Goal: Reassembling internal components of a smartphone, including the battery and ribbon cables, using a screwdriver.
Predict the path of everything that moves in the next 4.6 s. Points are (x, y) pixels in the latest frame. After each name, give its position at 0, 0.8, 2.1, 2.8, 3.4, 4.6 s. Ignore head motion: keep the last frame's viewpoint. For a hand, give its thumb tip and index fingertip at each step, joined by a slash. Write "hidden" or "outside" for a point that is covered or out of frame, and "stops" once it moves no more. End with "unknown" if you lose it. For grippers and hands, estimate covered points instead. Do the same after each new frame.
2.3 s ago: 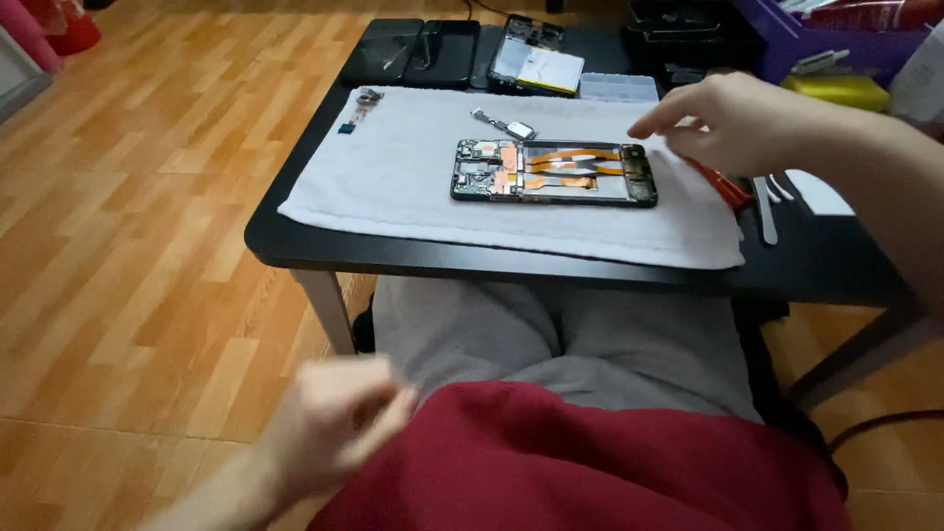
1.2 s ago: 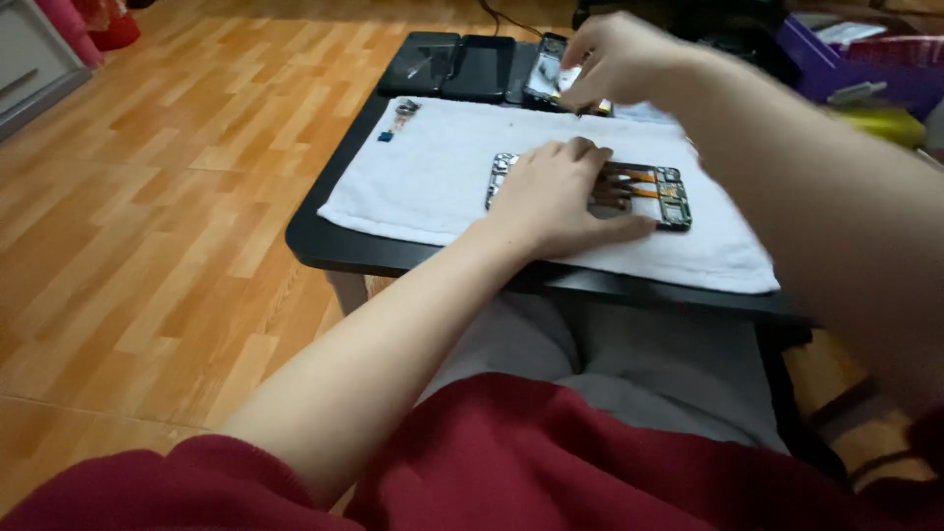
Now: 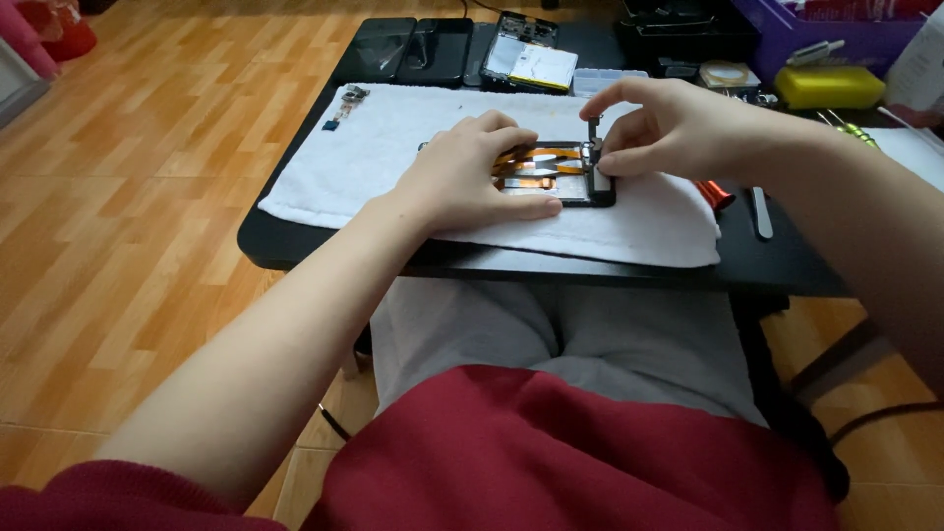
opened smartphone chassis: (524, 173) (517, 174) (492, 172) (478, 169) stops
left hand: (556, 208)/(539, 142) (601, 181)/(560, 132) (601, 167)/(582, 160) (591, 186)/(601, 156) (597, 160)/(596, 156) (582, 143)/(593, 157)
right hand: (602, 168)/(580, 124) (600, 176)/(583, 144) (545, 110)/(534, 93) (478, 101)/(479, 92) (532, 85)/(543, 95) (610, 144)/(612, 147)

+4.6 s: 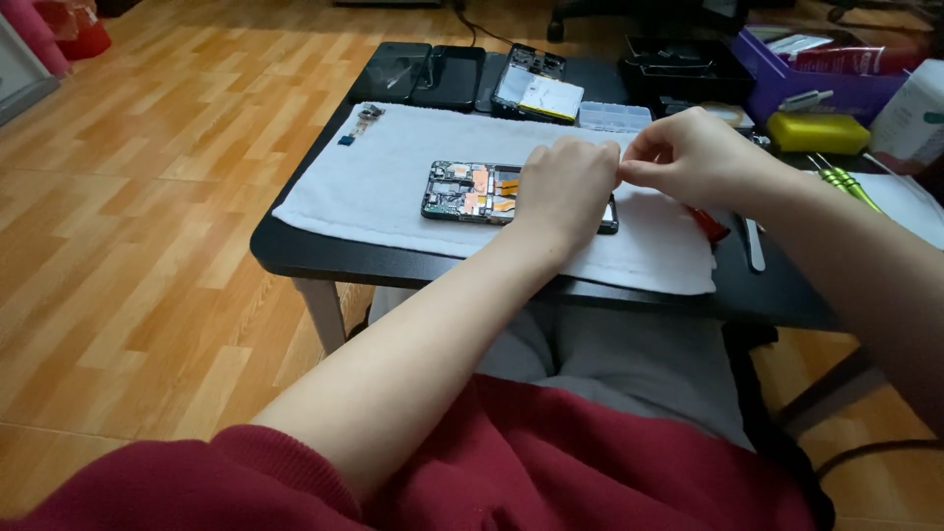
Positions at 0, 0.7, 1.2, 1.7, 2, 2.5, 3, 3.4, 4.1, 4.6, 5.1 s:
clear plastic screw box: (615, 118) (615, 118) (612, 116) (664, 122) (666, 163) (659, 165) (659, 171) (657, 188) (652, 182) stops
left hand: (593, 170)/(603, 184) (611, 169)/(606, 176) (614, 167)/(612, 176) (608, 167)/(610, 175) (608, 165)/(611, 174) (607, 169)/(610, 178) (607, 171)/(611, 180) (605, 170)/(614, 182) (619, 178)/(625, 187) (631, 186)/(636, 196) (593, 179)/(614, 168)
right hand: (622, 173)/(623, 175) (631, 161)/(630, 162) (611, 136)/(603, 97) (663, 166)/(645, 99) (667, 192)/(664, 126) (658, 201)/(657, 129) (638, 207)/(652, 141) (632, 204)/(626, 168) (656, 172)/(639, 159) stops

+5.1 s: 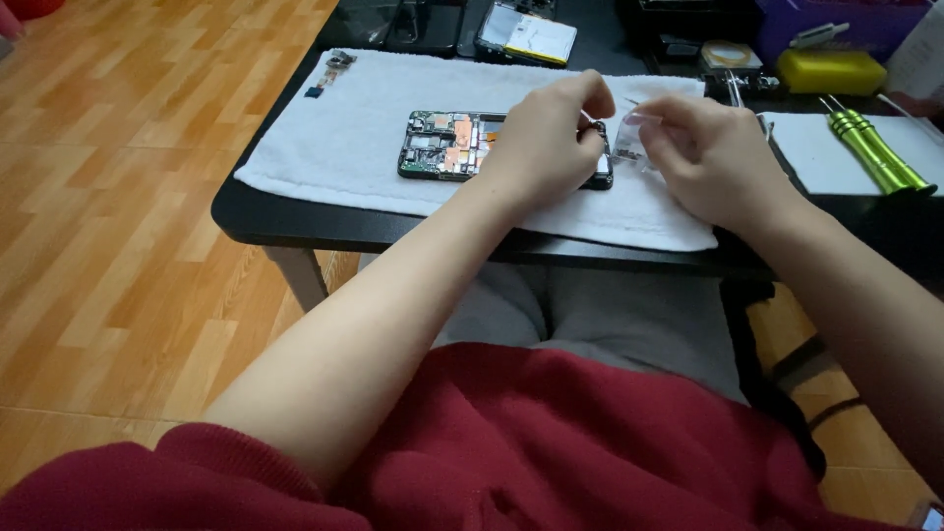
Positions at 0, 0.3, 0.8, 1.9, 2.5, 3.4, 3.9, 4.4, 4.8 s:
clear plastic screw box: (643, 139) (647, 140) (657, 139) (665, 143) (652, 134) (659, 141) (656, 126) (623, 32) (497, 89)
left hand: (582, 134)/(605, 120) (581, 133)/(623, 115) (591, 142)/(651, 94) (639, 136)/(633, 114) (637, 139)/(635, 112) (639, 134)/(628, 116) (636, 114)/(623, 110) (568, 14)/(566, 29) (477, 50)/(468, 61)
right hand: (646, 128)/(632, 118) (647, 126)/(635, 112) (643, 129)/(634, 112) (670, 150)/(668, 145) (643, 178)/(654, 159) (658, 167)/(658, 167) (699, 132)/(701, 128) (721, 87)/(725, 79) (622, 117)/(619, 116)

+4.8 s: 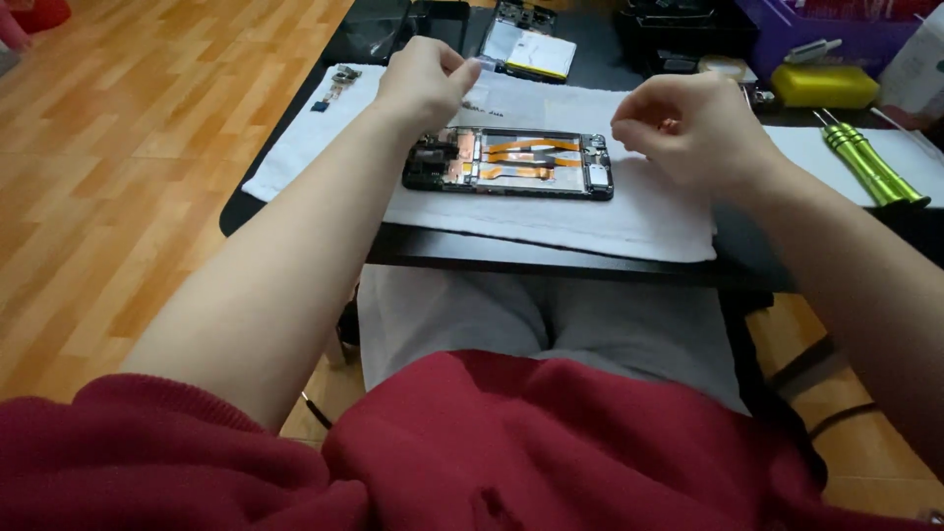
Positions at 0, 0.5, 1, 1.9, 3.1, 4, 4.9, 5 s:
red screwdriver: (671, 127) (671, 127) (671, 127) (683, 54) (716, 17) (730, 3) (660, 16) (659, 18)
left hand: (478, 62)/(469, 73) (597, 124)/(610, 107) (631, 94)/(626, 84) (581, 97)/(583, 87) (591, 98)/(599, 82) (592, 82)/(600, 66) (588, 111)/(606, 78) (591, 135)/(607, 85)
right hand: (619, 128)/(616, 127) (616, 117)/(616, 114) (627, 91)/(633, 84) (720, 23)/(686, 12) (647, 30)/(645, 38) (654, 21)/(648, 28) (615, 58)/(621, 47) (614, 63)/(619, 58)

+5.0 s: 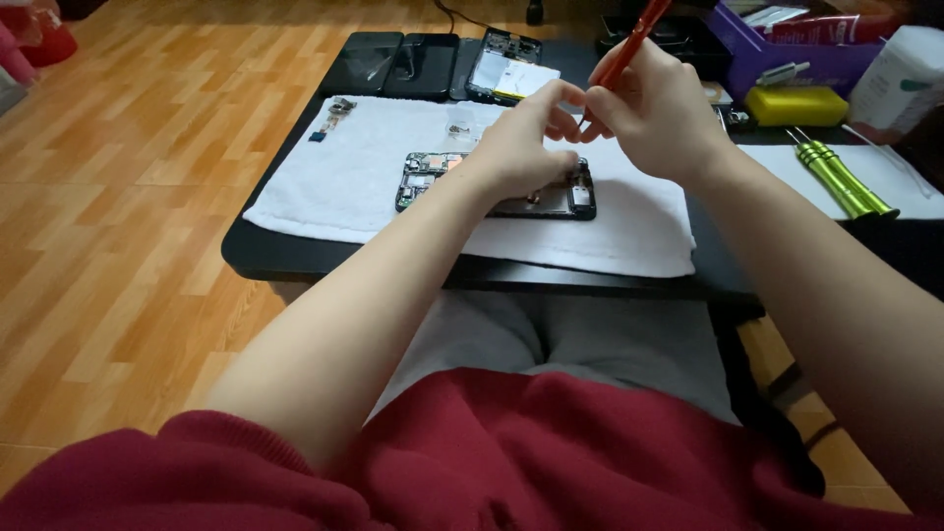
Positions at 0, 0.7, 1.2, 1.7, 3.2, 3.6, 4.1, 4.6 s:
opened smartphone chassis: (501, 189) (489, 185) (488, 186) (488, 186) (469, 184) (471, 182) (484, 185) (484, 185)
red screwdriver: (627, 53) (611, 70) (600, 74) (632, 70) (598, 127) (600, 135) (604, 114) (605, 103)
left hand: (573, 157)/(586, 112) (576, 170)/(583, 122) (576, 170)/(572, 130) (579, 167)/(566, 156) (577, 177)/(578, 179) (575, 179)/(572, 181) (574, 165)/(577, 151) (585, 150)/(580, 139)
right hand: (590, 91)/(595, 87) (578, 114)/(580, 105) (572, 124)/(575, 102) (598, 95)/(619, 61) (585, 158)/(574, 159) (586, 158)/(585, 158) (603, 141)/(602, 144) (592, 151)/(610, 151)

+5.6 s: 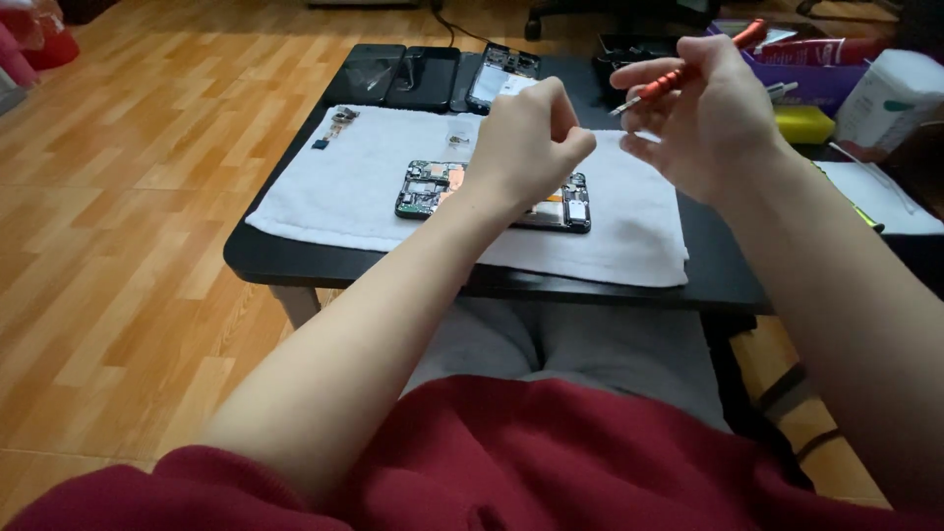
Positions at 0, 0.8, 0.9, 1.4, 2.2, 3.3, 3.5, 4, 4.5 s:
red screwdriver: (681, 74) (635, 58) (633, 60) (629, 62) (612, 73) (605, 85) (622, 85) (627, 90) (625, 93)
left hand: (577, 136)/(568, 140) (563, 148)/(557, 148) (563, 149)/(556, 151) (560, 151)/(552, 152) (568, 152)/(564, 161) (571, 173)/(563, 180) stops
right hand: (676, 54)/(614, 87) (585, 78)/(590, 96) (582, 79)/(588, 99) (583, 78)/(586, 100) (577, 93)/(580, 114) (569, 113)/(573, 129) (582, 107)/(585, 123) (585, 112)/(587, 126) (583, 115)/(586, 130)

